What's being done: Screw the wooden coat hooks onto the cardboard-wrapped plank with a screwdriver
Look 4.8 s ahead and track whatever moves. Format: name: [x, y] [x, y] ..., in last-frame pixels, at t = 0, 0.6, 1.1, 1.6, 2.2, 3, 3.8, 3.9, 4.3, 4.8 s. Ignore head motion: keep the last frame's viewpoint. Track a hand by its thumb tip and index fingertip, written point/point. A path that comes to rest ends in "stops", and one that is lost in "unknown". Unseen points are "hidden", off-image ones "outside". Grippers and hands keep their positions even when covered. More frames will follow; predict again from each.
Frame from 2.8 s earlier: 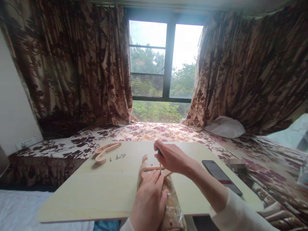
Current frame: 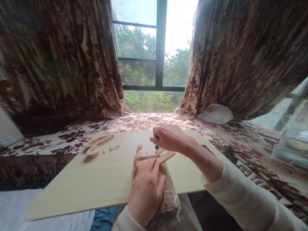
right hand: [152, 139]/[157, 139] [154, 139]/[156, 140] [152, 140]/[154, 139] [152, 140]/[155, 139] [152, 140]/[155, 139] [152, 139]/[153, 140] [151, 139]/[154, 139] [151, 139]/[154, 140] [151, 142]/[153, 137] [149, 143]/[151, 137]

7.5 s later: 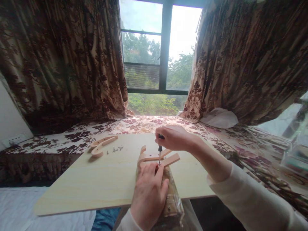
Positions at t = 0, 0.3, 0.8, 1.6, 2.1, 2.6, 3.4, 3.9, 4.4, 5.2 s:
black-handled screwdriver: [160, 148] [161, 148] [161, 148] [161, 148] [160, 147] [159, 148] [160, 148] [159, 148] [164, 147] [168, 151]
right hand: [157, 142]/[160, 140] [158, 144]/[160, 139] [158, 144]/[160, 140] [158, 142]/[160, 141] [157, 143]/[158, 138] [157, 144]/[158, 138] [157, 146]/[158, 140] [155, 145]/[156, 139] [161, 140]/[165, 142] [166, 146]/[169, 150]

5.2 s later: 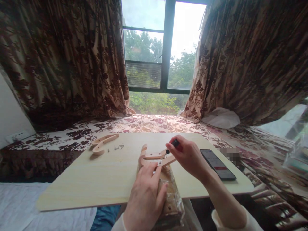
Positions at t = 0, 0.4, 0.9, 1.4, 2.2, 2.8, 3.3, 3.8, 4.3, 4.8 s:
black-handled screwdriver: [169, 150] [166, 150] [164, 151] [161, 146] stops
right hand: [168, 145]/[171, 149] [164, 144]/[168, 148] [161, 143]/[163, 145] [158, 143]/[159, 141] [160, 141]/[161, 140] [158, 141]/[160, 139] [157, 144]/[158, 139] [159, 145]/[159, 140] stops

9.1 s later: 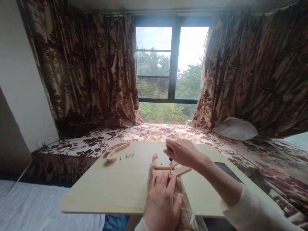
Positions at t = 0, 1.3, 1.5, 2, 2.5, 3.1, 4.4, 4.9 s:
right hand: [166, 152]/[169, 148] [169, 153]/[170, 148] [169, 151]/[170, 146] [171, 151]/[172, 146] [170, 151]/[171, 146] [170, 152]/[171, 147] [163, 152]/[163, 146] [162, 153]/[163, 146]

